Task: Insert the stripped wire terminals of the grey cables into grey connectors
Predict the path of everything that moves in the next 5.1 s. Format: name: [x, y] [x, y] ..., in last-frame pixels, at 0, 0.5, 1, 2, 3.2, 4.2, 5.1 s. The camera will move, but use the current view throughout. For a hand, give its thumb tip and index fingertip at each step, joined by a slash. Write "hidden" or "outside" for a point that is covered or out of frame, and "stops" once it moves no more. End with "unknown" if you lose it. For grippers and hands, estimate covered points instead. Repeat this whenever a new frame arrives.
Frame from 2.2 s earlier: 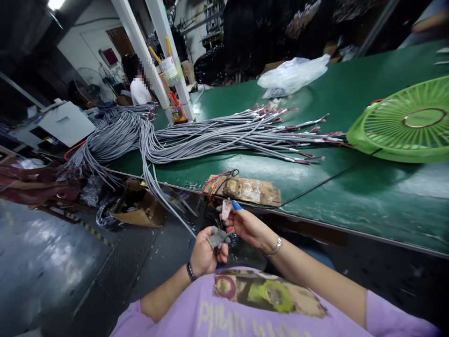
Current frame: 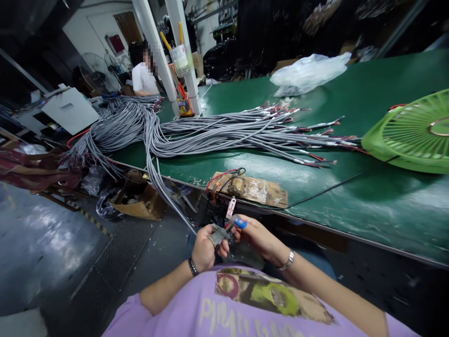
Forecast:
left hand: [225, 229]/[225, 237] [232, 226]/[230, 233] [232, 226]/[231, 233] [228, 226]/[228, 233] [236, 238]/[234, 246] [230, 225]/[231, 231] [231, 228]/[231, 233]
right hand: [234, 220]/[232, 227] [233, 200]/[230, 210] [234, 201]/[232, 211] [235, 202]/[228, 209] [228, 232]/[231, 235] [234, 205]/[229, 215] [235, 200]/[228, 207]

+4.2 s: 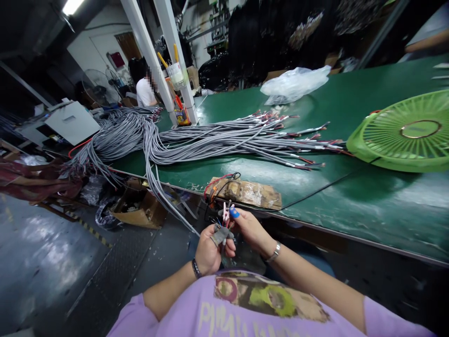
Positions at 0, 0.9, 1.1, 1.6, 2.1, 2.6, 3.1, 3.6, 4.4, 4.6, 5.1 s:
left hand: [226, 228]/[228, 234] [228, 230]/[228, 236] [227, 227]/[229, 233] [228, 231]/[229, 237] [236, 239]/[235, 249] [227, 234]/[227, 240] [221, 230]/[224, 237] [227, 226]/[229, 235] [224, 227]/[226, 232] [223, 227]/[225, 232] [223, 231]/[225, 237]
right hand: [230, 208]/[226, 218] [231, 203]/[225, 210] [228, 204]/[225, 209] [236, 209]/[228, 219] [228, 235]/[230, 237] [227, 228]/[230, 233] [234, 207]/[227, 218] [230, 204]/[225, 212] stops

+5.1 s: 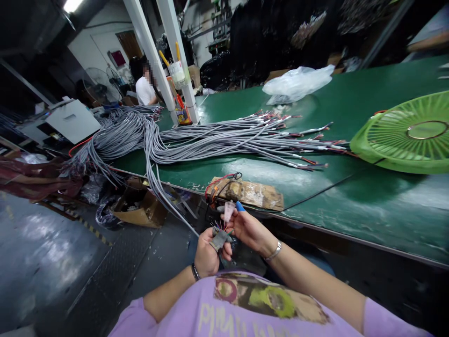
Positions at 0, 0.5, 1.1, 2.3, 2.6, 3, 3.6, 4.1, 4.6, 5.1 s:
right hand: [233, 205]/[225, 213] [232, 206]/[220, 215] [236, 204]/[225, 213] [232, 224]/[233, 231] [224, 230]/[228, 236] [238, 215]/[235, 224] [232, 205]/[225, 209] [235, 206]/[228, 213] [233, 204]/[224, 212] [235, 202]/[226, 210]

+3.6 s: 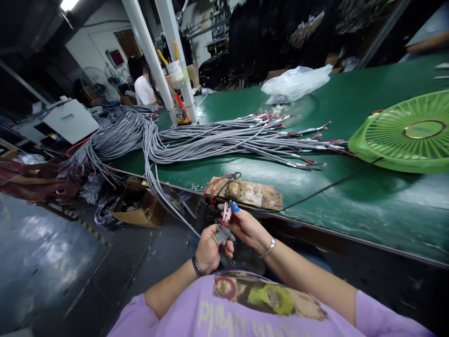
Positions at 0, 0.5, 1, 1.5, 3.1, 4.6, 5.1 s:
single grey cable: [174, 209] [173, 209] [174, 208] [173, 209] [154, 212] hidden hidden
bunch of grey cables: hidden hidden hidden hidden [196, 159] [197, 162] [181, 131]
left hand: [228, 229]/[229, 237] [224, 232]/[227, 238] [227, 228]/[228, 232] [226, 230]/[228, 237] [177, 252]/[181, 248] [199, 170]/[200, 164] [191, 139]/[187, 139]
right hand: [230, 204]/[224, 209] [234, 206]/[227, 213] [232, 204]/[223, 212] [234, 202]/[225, 209] [252, 213]/[251, 219] [279, 169]/[277, 175] [280, 168]/[275, 171]

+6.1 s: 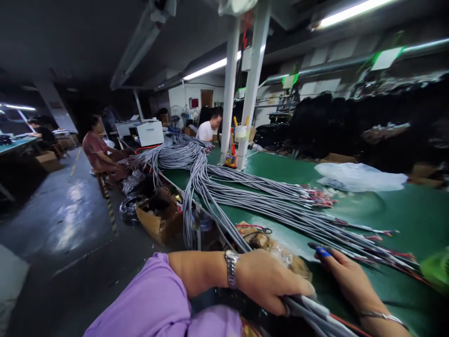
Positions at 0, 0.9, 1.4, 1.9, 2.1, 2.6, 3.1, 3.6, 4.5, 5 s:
bunch of grey cables: [228, 227] [194, 234] [199, 238] [197, 236] [198, 234] [213, 233] [221, 229] [220, 228] stops
left hand: [289, 308]/[294, 305] [225, 261]/[221, 274] [240, 299]/[240, 281] [199, 274]/[208, 277] [179, 265]/[187, 270] [238, 302]/[241, 298] [240, 278]/[234, 300] [243, 280]/[241, 287] [242, 280]/[237, 281] [239, 273]/[237, 288]
right hand: [316, 251]/[316, 258] [300, 252]/[297, 247] [234, 285]/[229, 282] [258, 295]/[253, 291] [271, 297]/[268, 296] [247, 289]/[246, 304] [243, 269]/[243, 278] [245, 270]/[247, 278] [237, 267]/[239, 274] [246, 268]/[242, 280]

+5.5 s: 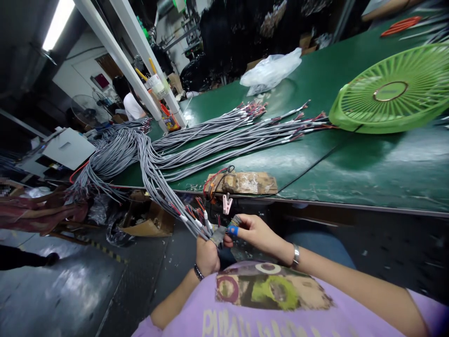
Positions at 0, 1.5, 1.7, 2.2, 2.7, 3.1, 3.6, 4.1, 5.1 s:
left hand: [224, 226]/[225, 234] [230, 231]/[231, 246] [235, 235]/[233, 248] [241, 241]/[235, 252] [229, 230]/[227, 238] [229, 221]/[228, 228] [232, 222]/[229, 229] [229, 222]/[230, 233] [229, 221]/[231, 233]
right hand: [228, 228]/[232, 233] [230, 224]/[230, 219] [230, 229]/[230, 221] [230, 232]/[227, 222] [236, 200]/[234, 208] [230, 195]/[227, 208] [229, 193]/[223, 203] [229, 200]/[225, 206] [229, 197]/[223, 203]

